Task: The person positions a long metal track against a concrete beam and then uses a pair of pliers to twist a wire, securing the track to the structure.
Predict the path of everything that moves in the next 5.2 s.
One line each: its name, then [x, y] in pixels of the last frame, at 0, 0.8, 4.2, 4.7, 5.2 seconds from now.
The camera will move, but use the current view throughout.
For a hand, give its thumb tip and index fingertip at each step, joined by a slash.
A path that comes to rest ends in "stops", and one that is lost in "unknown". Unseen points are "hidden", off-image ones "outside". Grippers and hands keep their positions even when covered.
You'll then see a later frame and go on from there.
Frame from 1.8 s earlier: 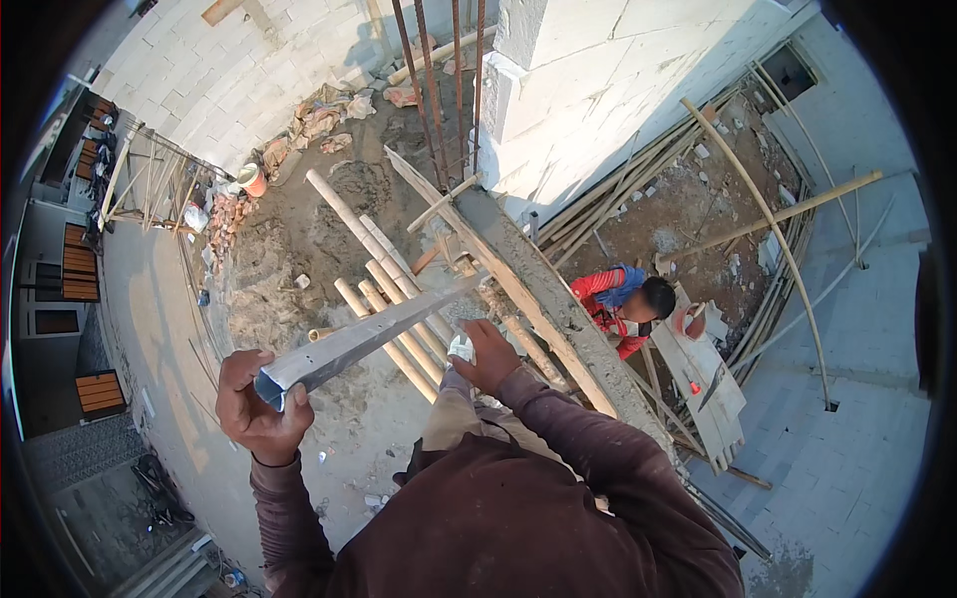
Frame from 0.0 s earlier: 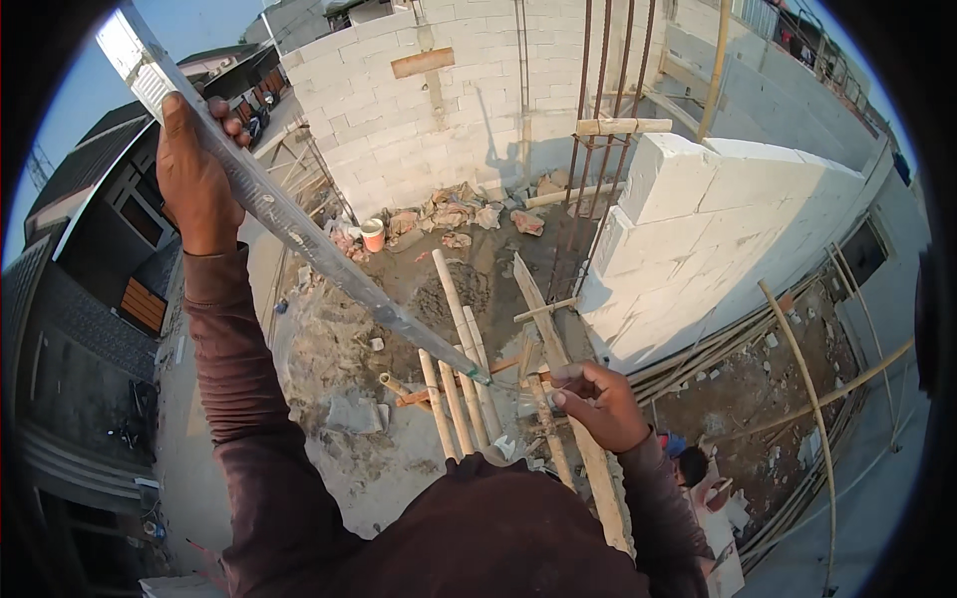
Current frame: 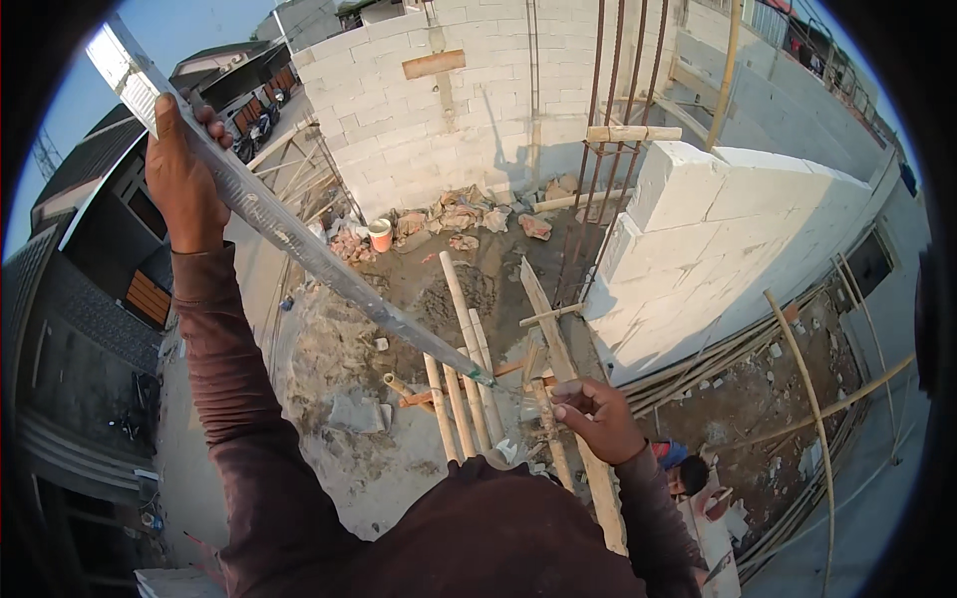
long silver metal track: [292, 239] [138, 379] [604, 175] [524, 231] [507, 236]
left hand: [167, 105]/[195, 105] [109, 466]/[117, 453] [611, 145]/[602, 133] [558, 156]/[552, 136] [534, 138]/[527, 115]
right hand: [561, 399]/[560, 383] [524, 398]/[523, 394] [641, 62]/[649, 16] [543, 355]/[562, 350] [528, 338]/[542, 335]

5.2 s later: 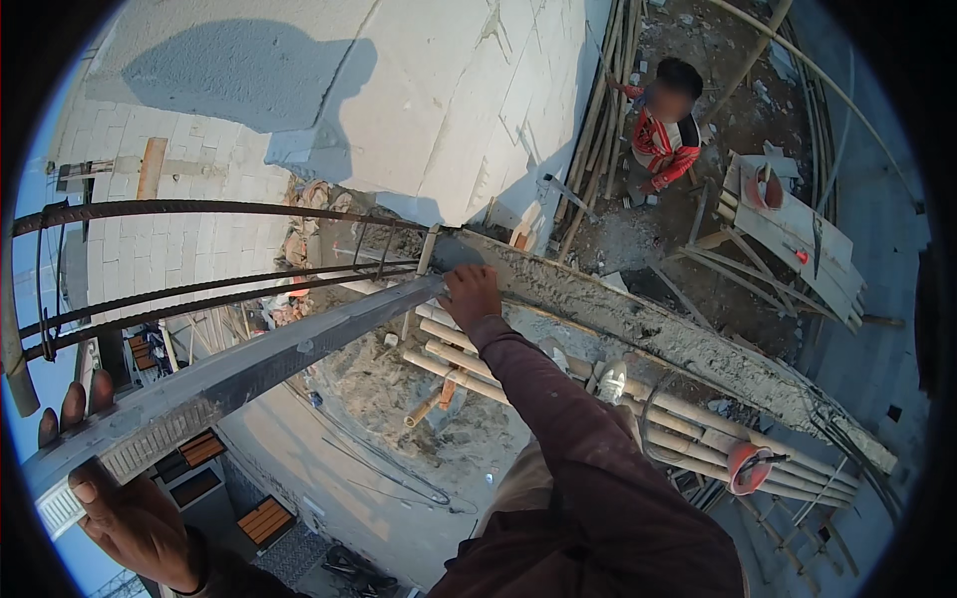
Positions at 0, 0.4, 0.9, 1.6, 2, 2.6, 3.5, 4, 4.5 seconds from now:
long silver metal track: [247, 369] [223, 374] [155, 350] [173, 350] [182, 334] [173, 332] [189, 341] [246, 328] [393, 304]
left hand: [70, 475]/[51, 403] [61, 460]/[48, 402] [116, 398]/[101, 374] [71, 376]/[50, 355] [95, 364]/[57, 349] [85, 367]/[64, 344] [96, 333]/[100, 289] [96, 338]/[101, 291] [143, 299]/[128, 275]
right hand: [440, 296]/[448, 275] [427, 295]/[433, 277] [447, 289]/[454, 272] [445, 288]/[453, 271] [458, 291]/[465, 271] [452, 290]/[457, 273] [445, 291]/[452, 274] [458, 342]/[461, 310] [684, 474]/[691, 476]

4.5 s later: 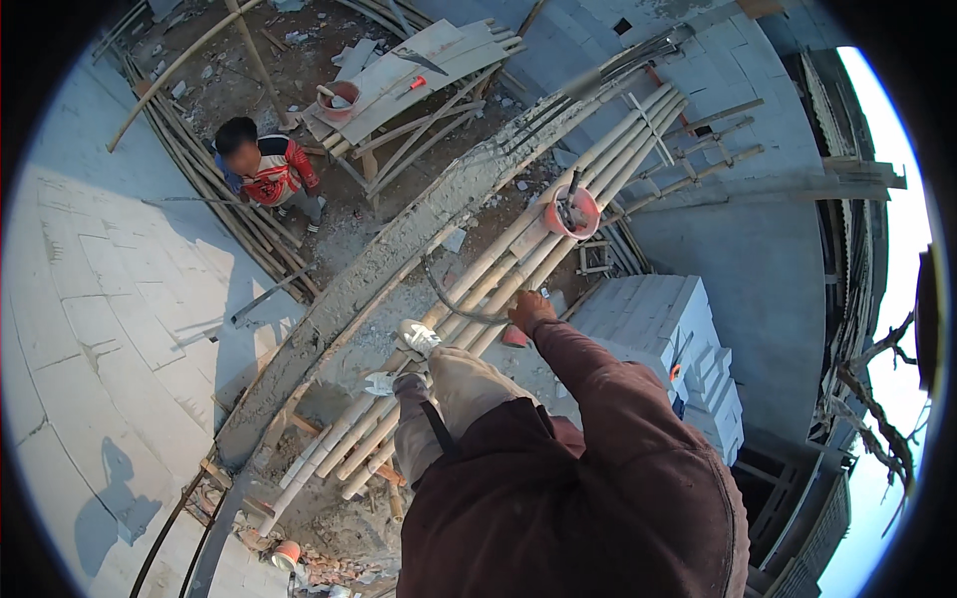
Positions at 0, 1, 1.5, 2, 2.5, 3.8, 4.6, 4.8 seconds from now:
long silver metal track: [224, 523] outside [40, 212] [674, 220] [632, 203] [560, 219] [570, 211] [559, 218]
pink bucket of tools: [571, 212] [571, 212] [571, 212] [571, 212] [571, 212] [571, 212] [554, 239] [550, 246]
left hand: outside [135, 595]/[132, 592] [316, 388]/[260, 352] [483, 379]/[469, 334] [457, 355]/[440, 342] [495, 274]/[490, 265] [506, 261]/[499, 256] [501, 271]/[494, 265]
right hand: [509, 308]/[519, 298] [451, 332]/[459, 318] [400, 426]/[400, 299] [559, 304]/[552, 282] [546, 243]/[541, 244] [559, 254]/[545, 263] [545, 269]/[542, 269] [547, 276]/[537, 280]

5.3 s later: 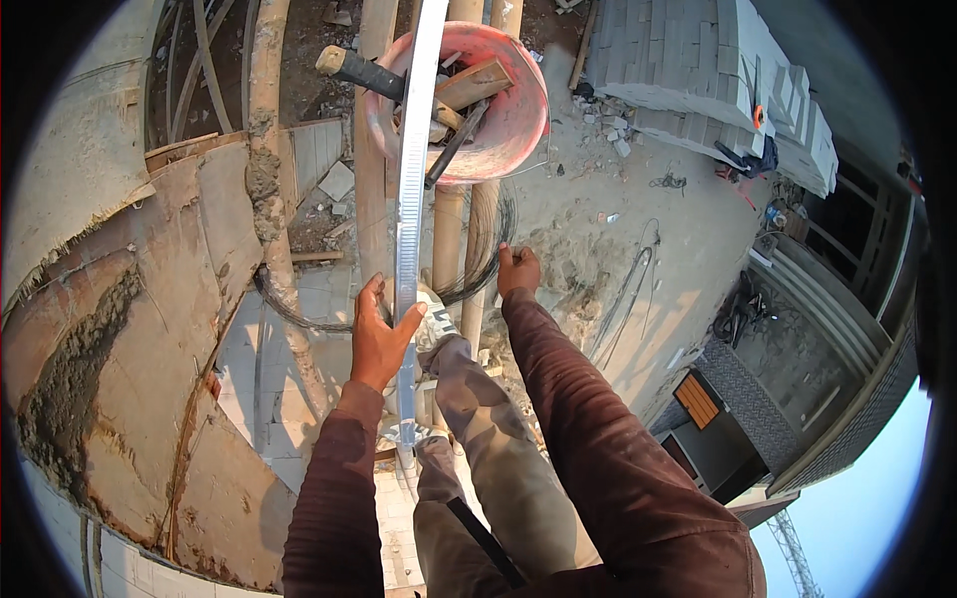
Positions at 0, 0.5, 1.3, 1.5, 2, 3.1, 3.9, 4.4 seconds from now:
long silver metal track: [414, 164] [440, 105] stops
long thin tie wire strand: [504, 232] [550, 214] [638, 230] [635, 231] [767, 273] [408, 293] [456, 446] outside
left hand: [416, 303]/[381, 275] [401, 347]/[377, 326] [391, 375]/[373, 358] [396, 383]/[379, 366] [427, 407]/[409, 388] [269, 457]/[306, 439] [360, 436]/[392, 413] outside
right hand: [502, 242]/[505, 253] [537, 226]/[542, 233] [667, 211]/[671, 220] [666, 217]/[661, 224] [839, 275]/[835, 272] [555, 121]/[509, 144] [534, 391]/[475, 417] [746, 511]/[727, 506]

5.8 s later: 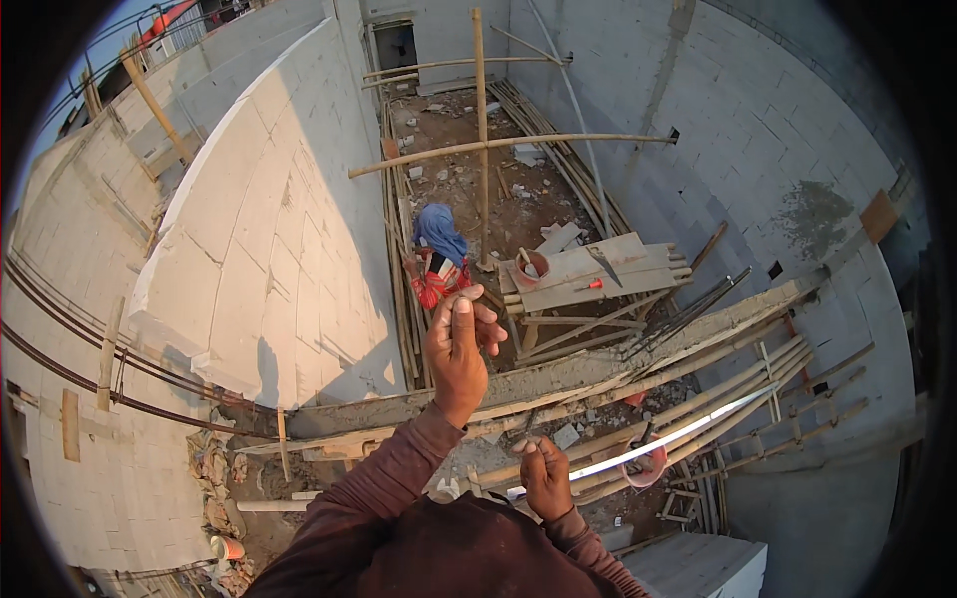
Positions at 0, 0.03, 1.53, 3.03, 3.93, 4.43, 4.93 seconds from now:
long thin tie wire strand: [501, 374] [500, 373] [433, 326] [411, 347] [414, 365] [453, 330] [461, 359]
left hand: [459, 302]/[478, 289] [455, 300]/[475, 287] [363, 194]/[382, 187] [349, 262]/[353, 269] [349, 261]/[362, 260] [397, 273]/[406, 259] [435, 282]/[445, 269]
right hand: [530, 443]/[516, 451] [530, 444]/[516, 452] [503, 445]/[490, 456] [486, 402]/[477, 425] [476, 414]/[468, 436] [504, 394]/[491, 408] [475, 429]/[483, 439]

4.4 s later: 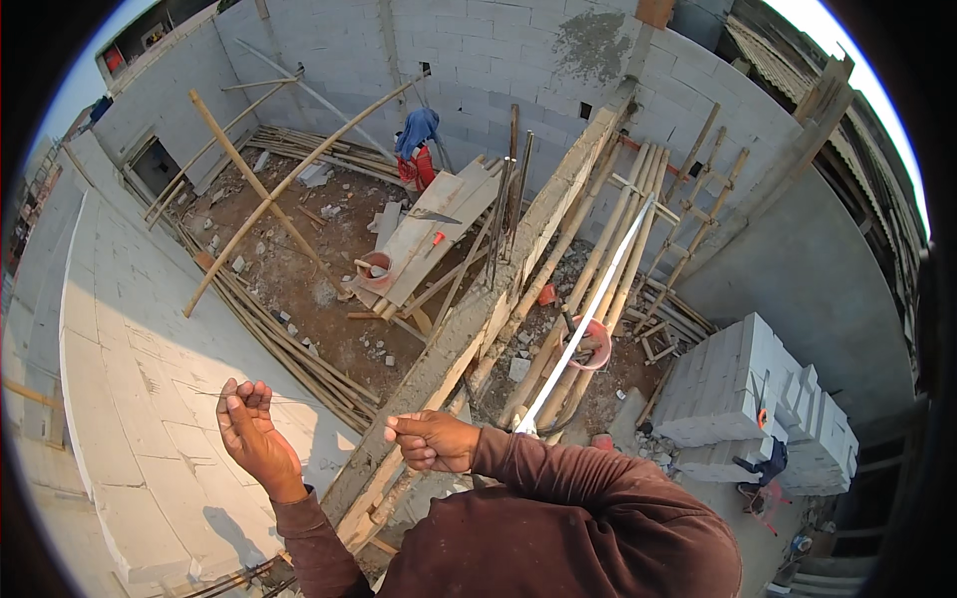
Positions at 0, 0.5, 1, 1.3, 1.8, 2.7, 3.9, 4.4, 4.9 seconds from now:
long silver metal track: [586, 318] [586, 318] [586, 318] [586, 318] [586, 318] [586, 318] [578, 335] [590, 311] [618, 272]
long thin tie wire strand: [307, 402] [336, 416] [364, 387] [361, 407] [367, 374] [346, 397] [512, 392] [517, 397] [499, 415]
left hand: [231, 397]/[232, 377] [266, 376]/[267, 357] [281, 371]/[284, 356] [282, 372]/[286, 355] [264, 370]/[270, 355] [232, 376]/[241, 363] [505, 381]/[502, 393] [512, 395]/[510, 402] [491, 427]/[491, 432]
right hand: [391, 414]/[391, 433] [397, 458]/[414, 458] [436, 367]/[437, 384] [435, 421]/[442, 419] [453, 351]/[454, 367] [451, 399]/[454, 412] [543, 376]/[556, 391] [544, 378]/[548, 383] [560, 349]/[564, 354]

